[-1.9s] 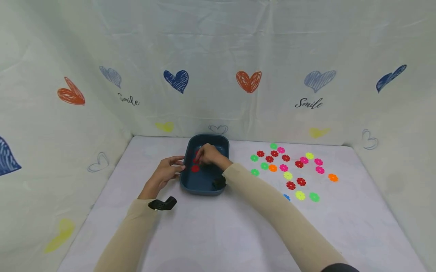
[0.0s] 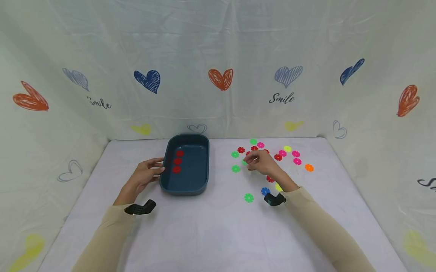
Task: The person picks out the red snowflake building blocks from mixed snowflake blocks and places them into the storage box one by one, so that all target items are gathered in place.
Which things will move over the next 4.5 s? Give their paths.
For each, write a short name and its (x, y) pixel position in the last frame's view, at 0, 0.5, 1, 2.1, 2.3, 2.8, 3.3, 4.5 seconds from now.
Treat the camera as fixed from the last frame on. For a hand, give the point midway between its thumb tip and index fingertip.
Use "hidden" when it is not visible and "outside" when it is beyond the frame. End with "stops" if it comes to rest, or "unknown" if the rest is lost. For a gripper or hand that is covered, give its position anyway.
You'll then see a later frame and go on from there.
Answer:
red snowflake block: (270, 179) (270, 179) (270, 179) (270, 179) (270, 179) (270, 179) (269, 179) (235, 164)
right hand: (245, 165) (261, 168) (270, 174) (269, 180) (269, 180) (268, 181) (269, 179) (236, 164)

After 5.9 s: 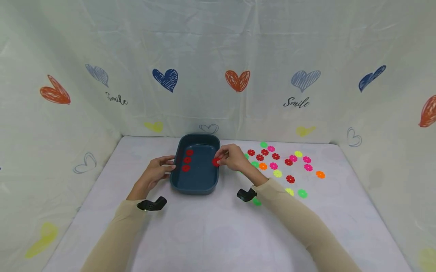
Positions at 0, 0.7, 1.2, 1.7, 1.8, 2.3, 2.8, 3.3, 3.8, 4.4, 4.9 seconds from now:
red snowflake block: (217, 162) (200, 162) (196, 164) (192, 164) (190, 165) (186, 166) (185, 168) (185, 172) (185, 174) stops
right hand: (215, 161) (198, 162) (193, 164) (189, 164) (188, 164) (184, 166) (183, 167) (183, 171) stops

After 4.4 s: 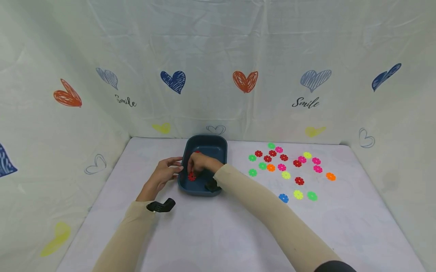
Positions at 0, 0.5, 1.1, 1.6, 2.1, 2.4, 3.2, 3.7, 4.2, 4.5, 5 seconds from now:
right hand: (190, 175) (191, 173) (210, 164) (234, 163) (260, 167) (274, 170) (299, 177) (303, 180) (301, 181) stops

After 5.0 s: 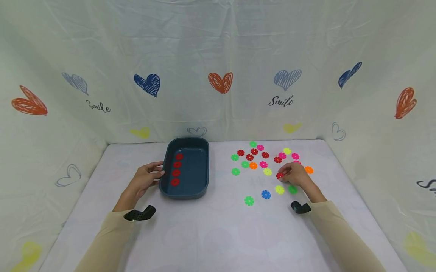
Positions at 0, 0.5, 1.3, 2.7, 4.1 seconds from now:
red snowflake block: (280, 176) (281, 177) (268, 169) (213, 163) (176, 175)
right hand: (280, 179) (282, 179) (270, 168) (212, 163) (174, 175)

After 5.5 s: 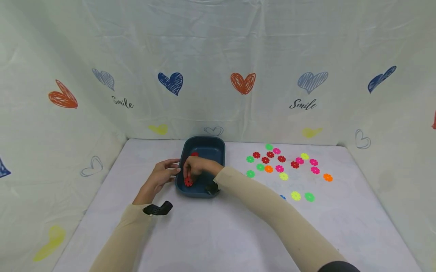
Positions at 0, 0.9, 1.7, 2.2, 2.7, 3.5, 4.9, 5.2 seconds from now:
right hand: (186, 181) (186, 185) (185, 186) (190, 178) (218, 169) (258, 170) (291, 166) (288, 161)

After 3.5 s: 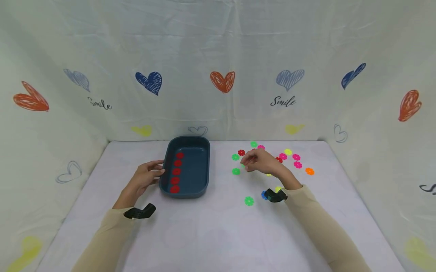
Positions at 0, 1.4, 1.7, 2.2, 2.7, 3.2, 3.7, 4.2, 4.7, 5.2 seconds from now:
right hand: (242, 168) (274, 162) (271, 157) (269, 154) (266, 154) stops

